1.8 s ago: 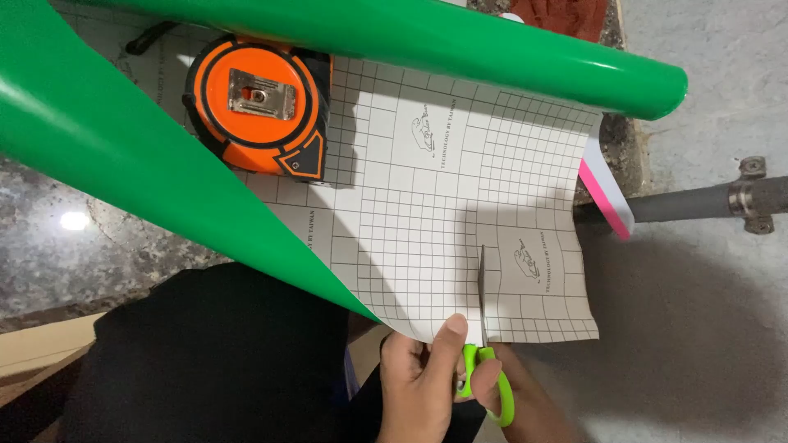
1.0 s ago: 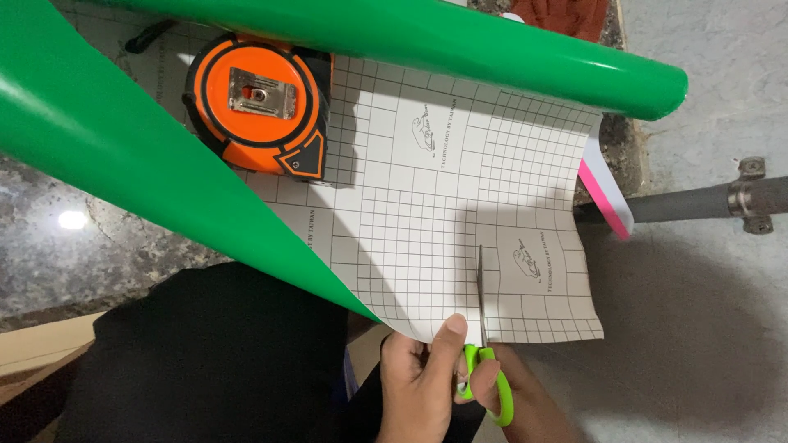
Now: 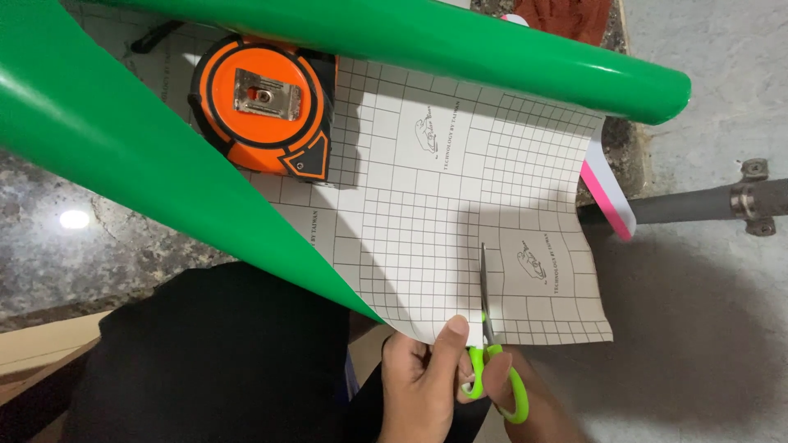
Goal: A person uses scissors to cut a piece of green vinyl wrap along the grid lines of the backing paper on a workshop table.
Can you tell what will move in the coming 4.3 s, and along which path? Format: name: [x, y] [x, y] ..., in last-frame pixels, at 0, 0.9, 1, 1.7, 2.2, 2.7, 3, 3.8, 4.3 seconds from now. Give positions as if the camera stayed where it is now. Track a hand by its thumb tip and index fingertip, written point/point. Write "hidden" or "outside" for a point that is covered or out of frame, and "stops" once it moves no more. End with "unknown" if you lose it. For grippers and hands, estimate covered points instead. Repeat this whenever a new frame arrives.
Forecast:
left hand: [461, 318]/[464, 382] [459, 318]/[459, 378] [459, 318]/[462, 381] [459, 320]/[463, 377] [461, 322]/[463, 348] [459, 321]/[460, 353] stops
right hand: [499, 353]/[471, 389] [490, 356]/[476, 386] [489, 355]/[478, 386] [491, 347]/[476, 388] [491, 340]/[491, 383] [484, 338]/[499, 383] [482, 340]/[501, 386] [486, 339]/[480, 383] [478, 344]/[481, 384]

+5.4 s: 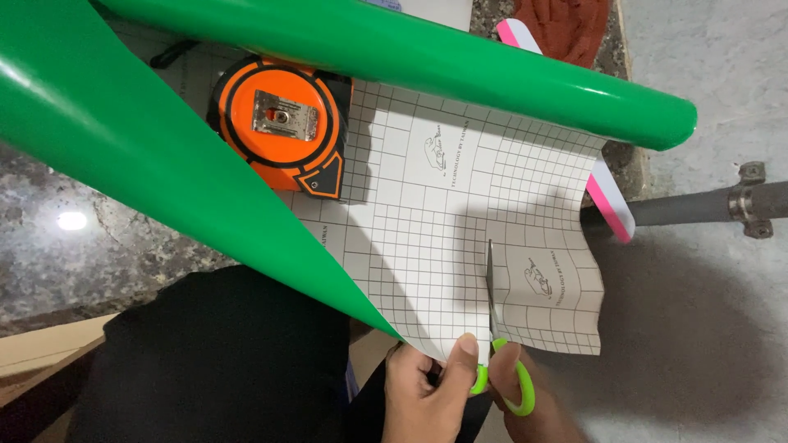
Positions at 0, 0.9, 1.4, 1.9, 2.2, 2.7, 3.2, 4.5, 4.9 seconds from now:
left hand: [468, 342]/[458, 373] [464, 343]/[458, 359] [466, 342]/[459, 371] [467, 343]/[463, 371] [466, 344]/[453, 380] [465, 343]/[457, 375] [465, 342]/[458, 376] [468, 346]/[468, 348] [468, 346]/[467, 352]
right hand: [497, 342]/[485, 387] [497, 340]/[489, 386] [493, 337]/[482, 383] [487, 332]/[481, 381] [486, 337]/[484, 384] [480, 329]/[483, 380] [477, 324]/[483, 376] [490, 326]/[479, 372] [492, 331]/[478, 374]

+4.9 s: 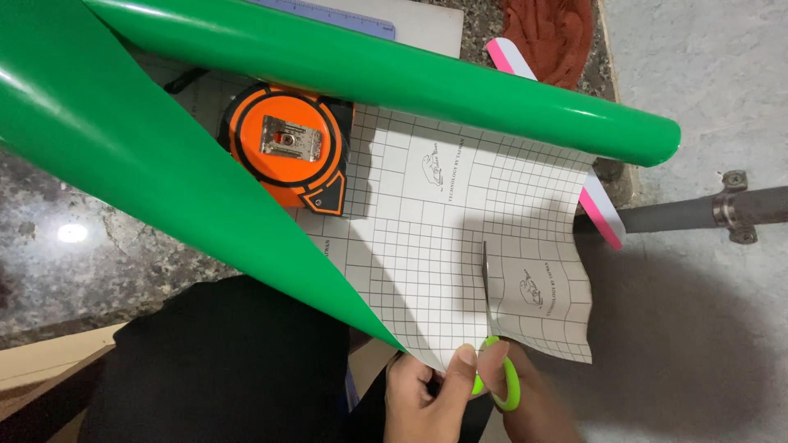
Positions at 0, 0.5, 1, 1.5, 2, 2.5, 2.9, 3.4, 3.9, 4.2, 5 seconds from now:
green-handled scissors: [491, 336] [490, 335] [493, 334] [494, 357] [486, 370] [486, 376] [488, 373] [484, 365] stops
left hand: [467, 352]/[466, 359] [466, 350]/[465, 373] [469, 349]/[470, 372] [470, 341]/[461, 377] [469, 346]/[470, 367] [468, 367]/[463, 378] [466, 365]/[457, 384] [462, 358]/[454, 372] stops
right hand: [489, 338]/[477, 380] [480, 324]/[481, 366] [483, 321]/[496, 360] [489, 370]/[489, 408] [482, 392]/[458, 376] [472, 397]/[457, 385] [475, 396]/[452, 385] [472, 386]/[457, 393] [474, 386]/[455, 384] [473, 385]/[454, 390] [474, 387]/[452, 379]

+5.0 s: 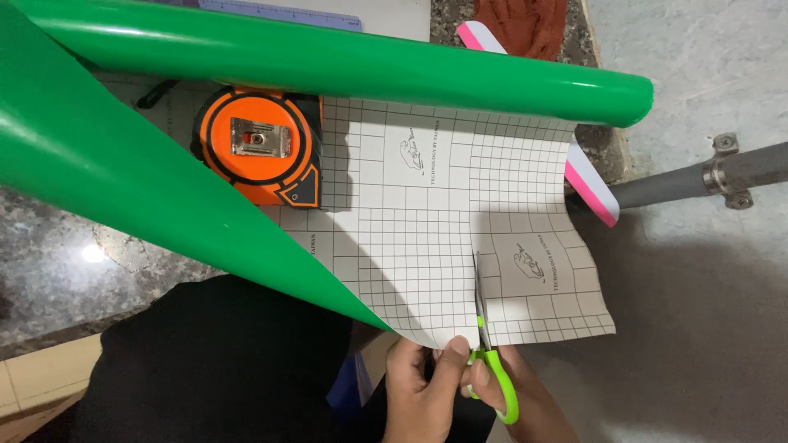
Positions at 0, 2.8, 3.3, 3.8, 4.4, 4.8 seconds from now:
green-handled scissors: [484, 343] hidden hidden [535, 367] [516, 347] [519, 342]
left hand: [458, 340]/[457, 354] [456, 351]/[448, 332] [456, 343]/[462, 348] [453, 340]/[457, 348] stops

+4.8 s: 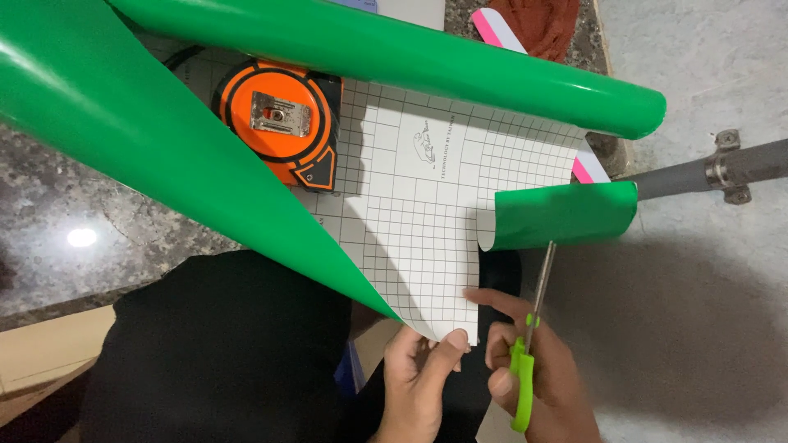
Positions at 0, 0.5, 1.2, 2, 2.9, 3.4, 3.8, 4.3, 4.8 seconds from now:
green-handled scissors: [528, 341] [526, 338] [521, 330] [512, 320] [492, 313] [504, 327] [632, 317] [625, 305] [545, 334]
left hand: [460, 333]/[459, 344] [460, 335]/[460, 346] [462, 335]/[460, 351] [461, 336]/[460, 336] [458, 337]/[445, 356] [459, 333]/[456, 325] [459, 329]/[441, 354] [462, 331]/[452, 343] [465, 328]/[475, 315]
right hand: [496, 362]/[470, 296] [496, 359]/[468, 290] [493, 358]/[470, 275] [479, 337]/[464, 265] [446, 325]/[466, 240] [478, 337]/[475, 251] [549, 313]/[591, 231] [574, 320]/[549, 282] [508, 332]/[502, 303]

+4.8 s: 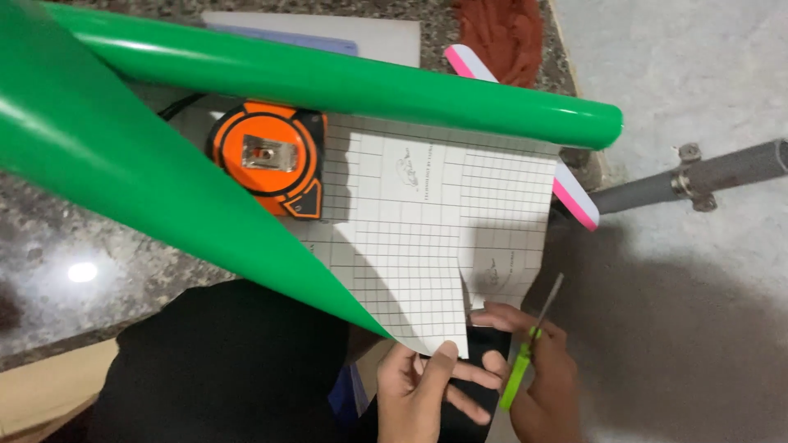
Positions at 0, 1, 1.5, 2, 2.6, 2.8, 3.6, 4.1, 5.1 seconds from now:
green-handled scissors: [528, 347] [484, 353] [464, 321] [471, 313] [486, 297] [490, 294] [486, 288] [485, 289] [481, 292]
left hand: [452, 345]/[463, 331] [467, 347]/[485, 359] [469, 354]/[471, 369] [469, 355]/[466, 386] [469, 357]/[483, 352] [472, 351]/[486, 346] [469, 345]/[468, 372] [471, 345]/[461, 378] [469, 343]/[462, 376]
right hand: [492, 348]/[487, 319] [489, 380]/[469, 347] [460, 354]/[440, 378] unknown

